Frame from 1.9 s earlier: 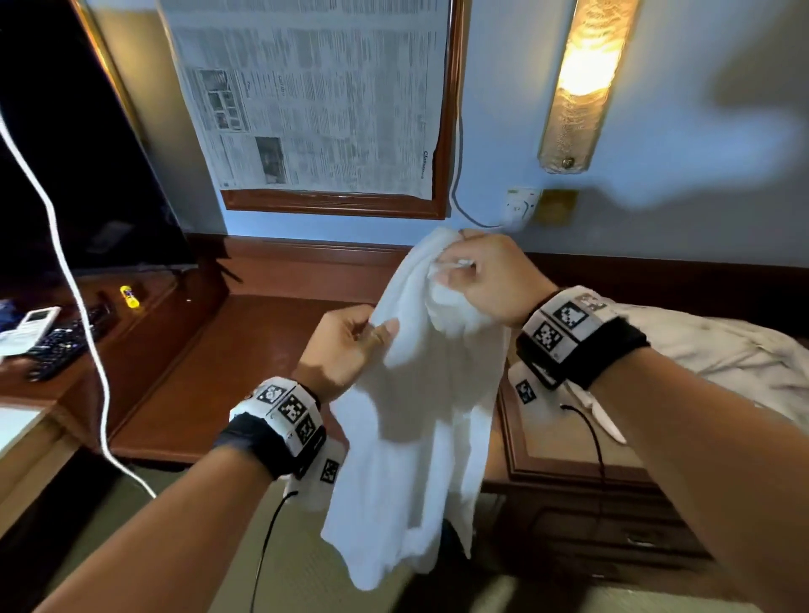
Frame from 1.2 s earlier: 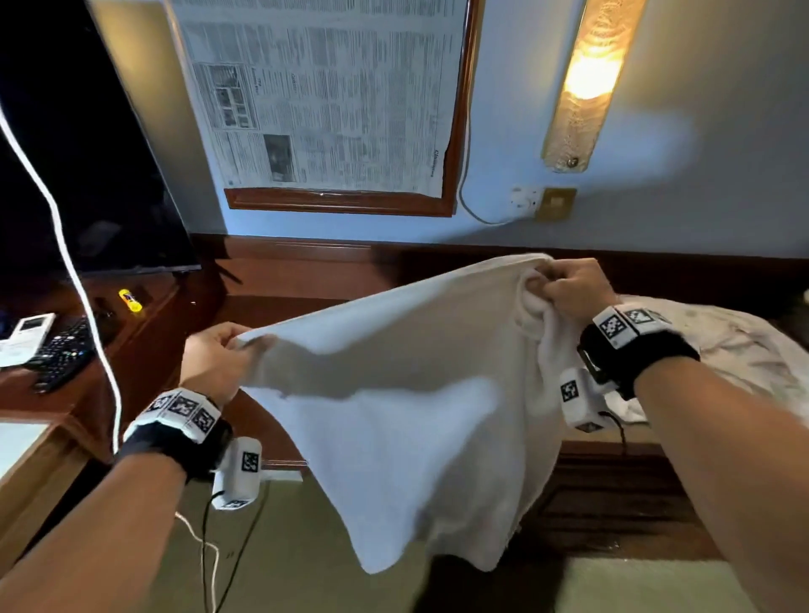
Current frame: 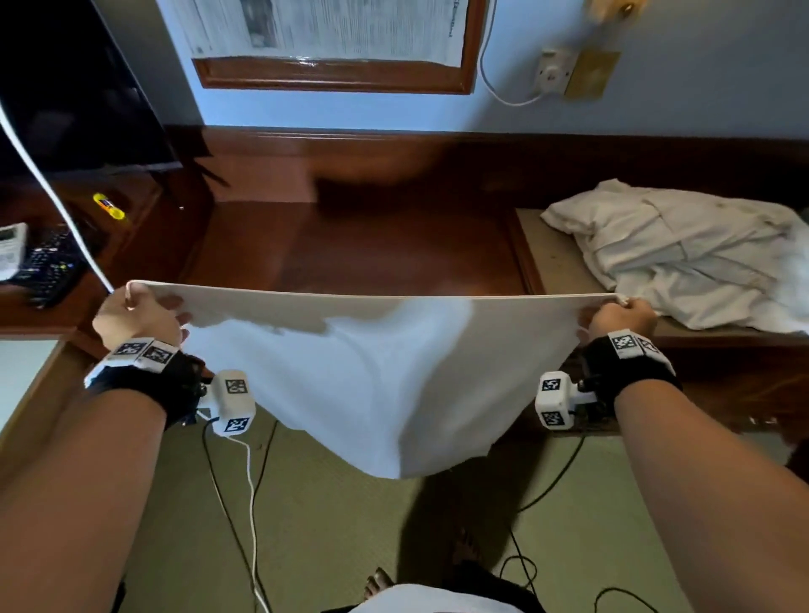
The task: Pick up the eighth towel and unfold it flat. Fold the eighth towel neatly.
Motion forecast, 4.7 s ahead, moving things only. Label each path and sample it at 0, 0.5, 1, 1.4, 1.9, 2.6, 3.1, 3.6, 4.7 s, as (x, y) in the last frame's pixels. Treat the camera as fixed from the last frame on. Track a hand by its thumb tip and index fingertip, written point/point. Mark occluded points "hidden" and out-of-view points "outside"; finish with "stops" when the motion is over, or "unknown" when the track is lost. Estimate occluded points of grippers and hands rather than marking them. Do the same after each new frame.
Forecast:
white hotel towel with gold lettering: (386, 369) (364, 297) (375, 265) (377, 290) (371, 273) (365, 272) (363, 271) (361, 273) (368, 267)
left hand: (115, 285)/(156, 293) (140, 221)/(150, 215) (260, 169)/(247, 173) (327, 286)/(307, 266) (330, 291)/(315, 267) (326, 299)/(311, 274) (322, 284)/(307, 263) (303, 364)/(286, 326) (244, 306)/(250, 308)
right hand: (622, 313)/(609, 299) (574, 232)/(577, 211) (497, 186)/(506, 181) (450, 286)/(465, 269) (442, 285)/(456, 270) (435, 294)/(449, 277) (435, 282)/(446, 264) (432, 355)/(443, 319) (491, 292)/(484, 298)

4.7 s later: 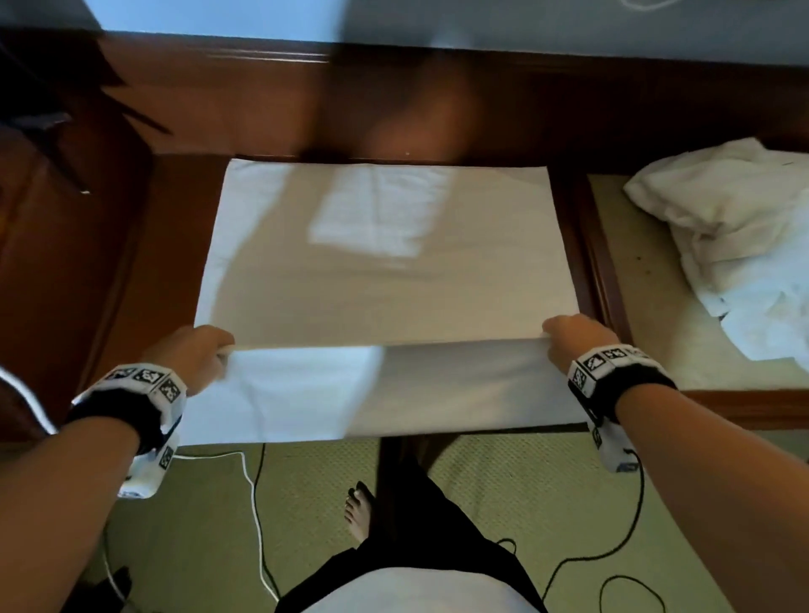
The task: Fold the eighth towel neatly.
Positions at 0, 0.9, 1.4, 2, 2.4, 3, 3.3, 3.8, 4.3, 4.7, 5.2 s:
white hotel towel with gold lettering: (386, 297) (385, 284) (378, 294) (380, 294) (387, 302) (390, 315) (387, 315) (391, 276) (389, 325) (386, 334) (386, 338)
left hand: (202, 365)/(211, 371) (300, 367)/(284, 332) (352, 380)/(338, 343) (337, 363)/(342, 324) (311, 359)/(306, 321) (315, 257)/(307, 248) (304, 225)/(311, 193) (294, 172)/(294, 169) (266, 299)/(263, 287) (288, 403)/(292, 370) (286, 426)/(304, 375)
right hand: (566, 342)/(552, 344) (486, 350)/(494, 314) (394, 374)/(395, 335) (449, 336)/(452, 301) (449, 345)/(450, 305) (474, 257)/(475, 266) (485, 222)/(476, 193) (499, 176)/(502, 173) (532, 271)/(541, 268) (547, 386)/(540, 366) (559, 398)/(533, 359)

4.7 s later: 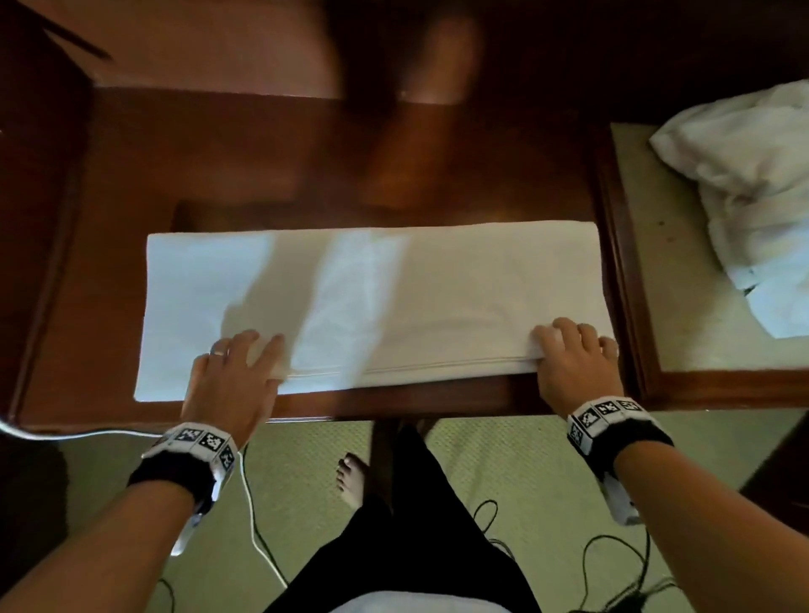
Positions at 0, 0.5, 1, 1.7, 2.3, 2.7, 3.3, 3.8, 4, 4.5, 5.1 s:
white hotel towel with gold lettering: (377, 307) (376, 311) (375, 305) (385, 308) (342, 313) (343, 313) (482, 207) (466, 225) (458, 247) (472, 246) (460, 262)
left hand: (266, 384)/(269, 347) (265, 409)/(284, 353) (264, 395)/(270, 352) (318, 361)/(308, 317) (340, 335)/(318, 295) (342, 335)/(318, 295) (342, 313)/(322, 317) (322, 234)/(321, 196) (358, 308)/(374, 263) (382, 307)/(393, 287) (399, 329)/(383, 307)
right hand: (555, 366)/(547, 343) (566, 378)/(539, 336) (545, 370)/(533, 334) (382, 361)/(381, 314) (521, 311)/(537, 280) (555, 308)/(576, 305) (667, 49)/(685, 46) (471, 271)/(471, 243) (430, 368)/(423, 338) (504, 348)/(501, 330) (470, 336)/(483, 348)

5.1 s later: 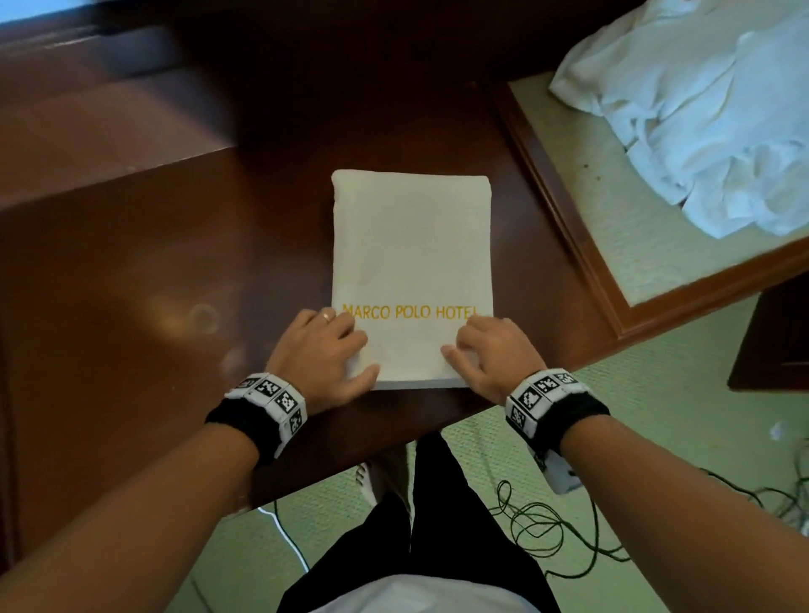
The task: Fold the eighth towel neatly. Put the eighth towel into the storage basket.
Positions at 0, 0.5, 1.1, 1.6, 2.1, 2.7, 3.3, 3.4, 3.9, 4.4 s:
white hotel towel with gold lettering: (412, 276) (415, 254) (418, 259) (429, 328) (745, 293) outside outside outside outside outside
left hand: (376, 365)/(353, 347) (368, 289)/(334, 248) (377, 285)/(326, 269) (399, 344)/(369, 338) (621, 278)/(575, 255) outside outside outside outside outside
right hand: (445, 347)/(461, 351) (451, 301)/(463, 275) (459, 285)/(492, 264) (465, 348)/(488, 346) (700, 300)/(715, 300) outside outside outside outside outside

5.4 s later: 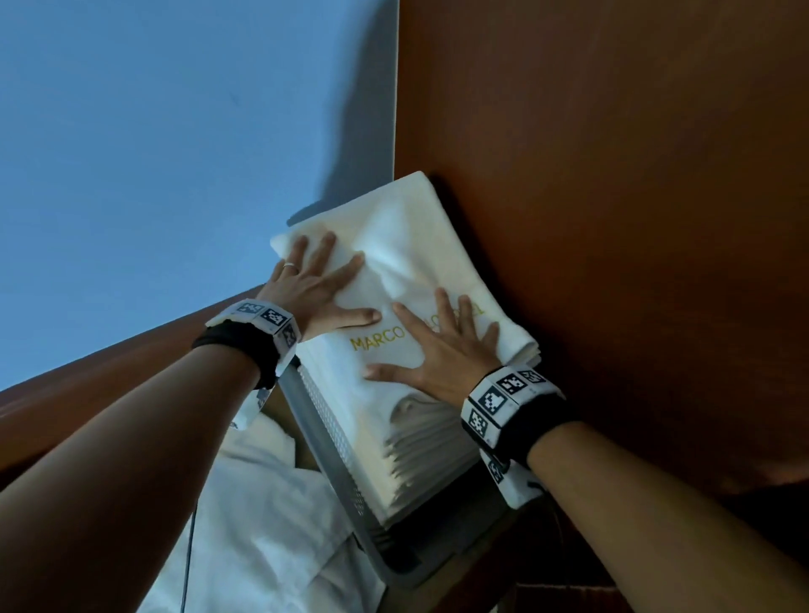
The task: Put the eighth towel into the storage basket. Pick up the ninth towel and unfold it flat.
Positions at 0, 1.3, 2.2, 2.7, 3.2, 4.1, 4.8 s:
left hand: (377, 317)/(358, 251) outside outside unknown
right hand: (369, 371)/(397, 301) outside outside unknown

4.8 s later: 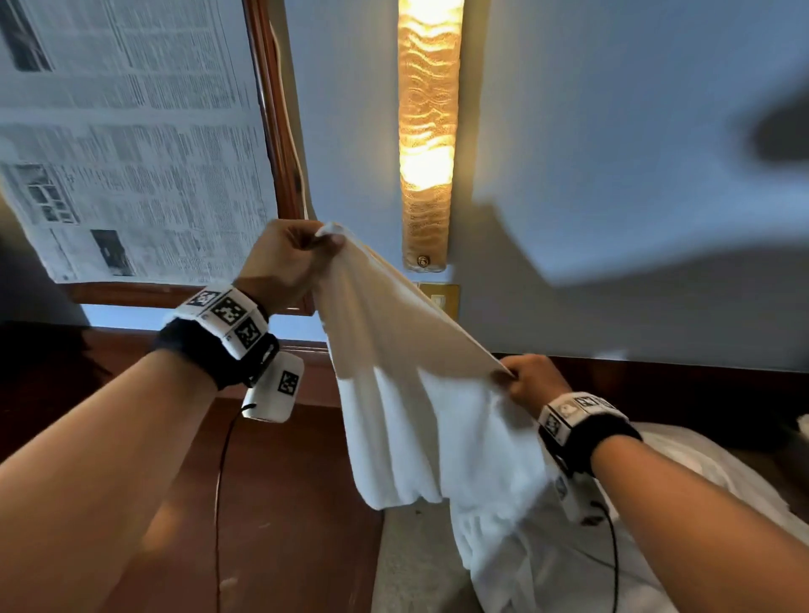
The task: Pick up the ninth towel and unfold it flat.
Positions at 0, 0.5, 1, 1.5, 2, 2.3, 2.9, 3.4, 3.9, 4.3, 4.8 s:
white hotel towel with gold lettering: (436, 411) (352, 421) (249, 438) (173, 490) (262, 458) (296, 460) (225, 486) outside outside outside outside
left hand: (344, 234)/(339, 257) (329, 278)/(344, 306) (201, 262)/(230, 286) (212, 295)/(213, 333) (234, 273)/(240, 324) (324, 308)/(346, 322) (168, 290)/(194, 332) outside outside outside outside
right hand: (493, 379)/(500, 393) (353, 269)/(357, 287) (393, 462)/(382, 478) (247, 339)/(245, 364) (404, 396)/(400, 411) (345, 301)/(345, 316) (365, 433)/(341, 429) outside outside outside outside

